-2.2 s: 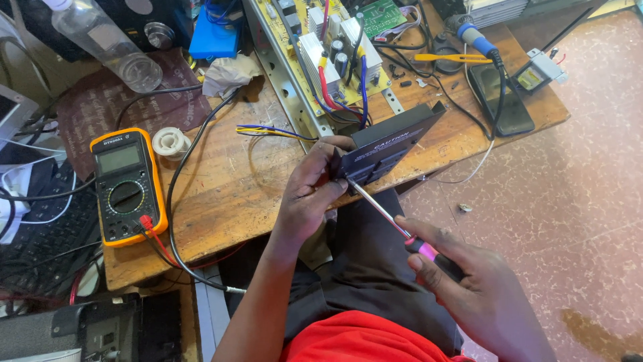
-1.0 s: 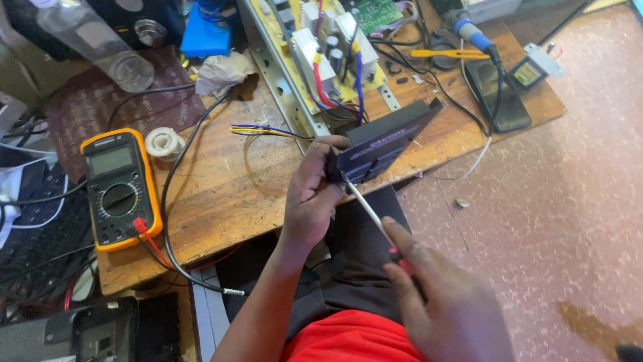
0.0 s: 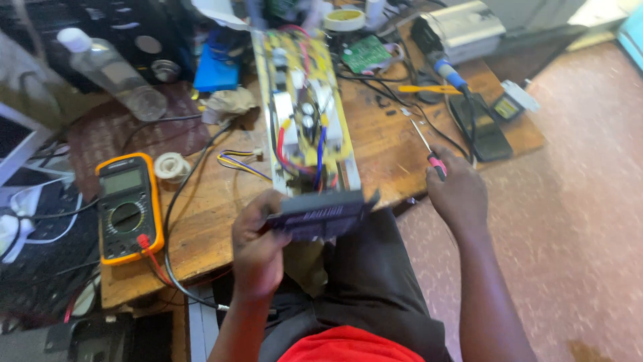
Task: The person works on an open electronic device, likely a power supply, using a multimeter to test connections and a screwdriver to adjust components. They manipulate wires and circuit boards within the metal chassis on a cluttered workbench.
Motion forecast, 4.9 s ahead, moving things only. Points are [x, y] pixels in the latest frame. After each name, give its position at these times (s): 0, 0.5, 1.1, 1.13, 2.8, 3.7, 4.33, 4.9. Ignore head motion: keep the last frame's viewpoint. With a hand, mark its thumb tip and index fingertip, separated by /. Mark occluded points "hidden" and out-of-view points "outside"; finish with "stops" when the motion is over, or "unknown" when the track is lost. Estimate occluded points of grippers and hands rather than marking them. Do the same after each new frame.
pink and black screwdriver: [437, 164] [431, 162] [424, 160] stops
open power supply chassis with yellow circuit board: [304, 116] [268, 129] [292, 149] [293, 150] [275, 128] stops
blue and yellow wire bundle with white connector: [231, 161] [231, 161] [231, 161] [231, 161] [231, 161] [235, 72] [236, 38] [290, 67]
left hand: [291, 233]/[286, 217] [164, 230]/[168, 235] [140, 198]/[177, 182] [140, 192]/[178, 181] unknown
right hand: [429, 170]/[430, 147] [384, 102]/[384, 73] [373, 107]/[380, 83] [378, 110]/[384, 87] [342, 170]/[334, 169] [344, 173]/[338, 171] [344, 173]/[338, 172] [341, 175]/[334, 173]

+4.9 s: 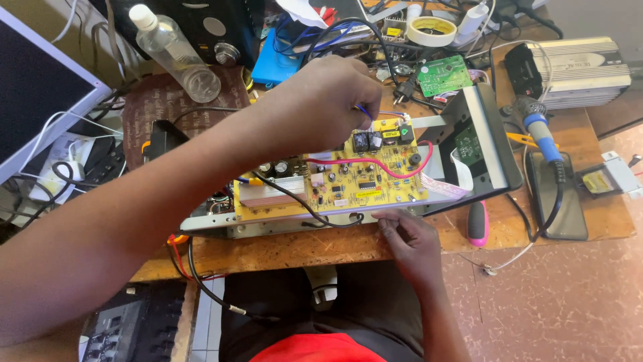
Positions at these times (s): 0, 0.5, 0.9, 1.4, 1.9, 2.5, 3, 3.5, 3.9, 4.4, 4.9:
blue and yellow wire bundle with white connector: [362, 111] hidden hidden hidden hidden [322, 109] stops
left hand: [361, 122]/[367, 123] [351, 117]/[354, 127] [361, 115]/[361, 123] [354, 120]/[358, 127] [354, 117]/[355, 126] [215, 145]/[231, 141] [232, 139]/[242, 140] [232, 140]/[218, 139] [235, 141]/[222, 139] [237, 140]/[234, 139] [225, 154]/[236, 136]
right hand: [383, 222]/[376, 218] [381, 223]/[375, 217] [380, 224]/[373, 217] [379, 222]/[372, 217] [379, 222]/[372, 217] [383, 222]/[377, 214] [382, 221]/[377, 214] [381, 220]/[377, 215] [380, 219]/[373, 215] [379, 235]/[370, 232] [392, 115]/[392, 105]

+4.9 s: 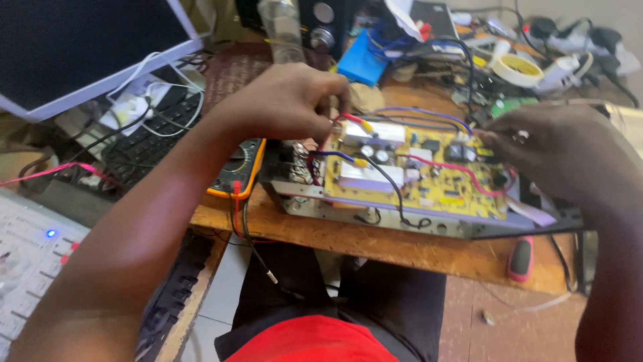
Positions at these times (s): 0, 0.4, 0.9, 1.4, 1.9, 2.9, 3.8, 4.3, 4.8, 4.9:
thin brown and blue lead wire: [476, 133] [482, 129] [483, 127] [482, 113] [479, 126] [483, 130] [490, 131] [491, 129] stops
left hand: [328, 131]/[340, 118] [322, 126]/[335, 115] [334, 121]/[334, 108] [339, 124]/[339, 117] [340, 123]/[338, 117] [338, 120]/[341, 121] [338, 117]/[342, 116] stops
right hand: [487, 139]/[486, 129] [494, 135]/[498, 132] [495, 135]/[512, 141] [510, 117]/[513, 122] [509, 133]/[505, 128] [510, 137]/[509, 138] [515, 140]/[507, 134] [522, 143]/[510, 136] [512, 138]/[512, 133] [512, 135]/[514, 131]

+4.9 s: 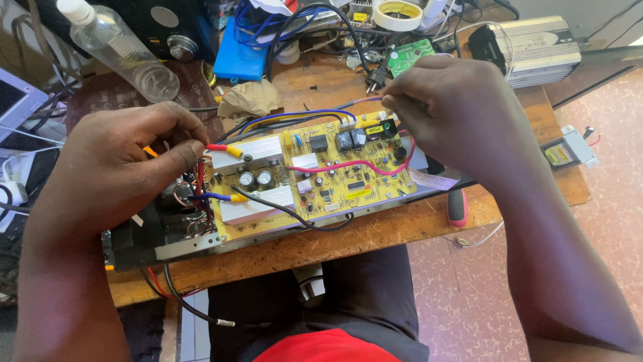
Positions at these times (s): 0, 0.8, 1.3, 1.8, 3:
open power supply chassis with yellow circuit board: [305, 179] [305, 179] [305, 179] [305, 179] [296, 154]
thin brown and blue lead wire: [367, 99] [364, 102] [367, 106] [371, 112] hidden
left hand: [194, 147]/[202, 148] [195, 147]/[202, 148] [196, 145]/[203, 148] [191, 143]/[199, 141] [145, 145]/[121, 110]
right hand: [387, 102]/[389, 96] [385, 102]/[386, 96] [386, 108]/[384, 106] [426, 73]/[415, 61] [463, 100]/[453, 88]

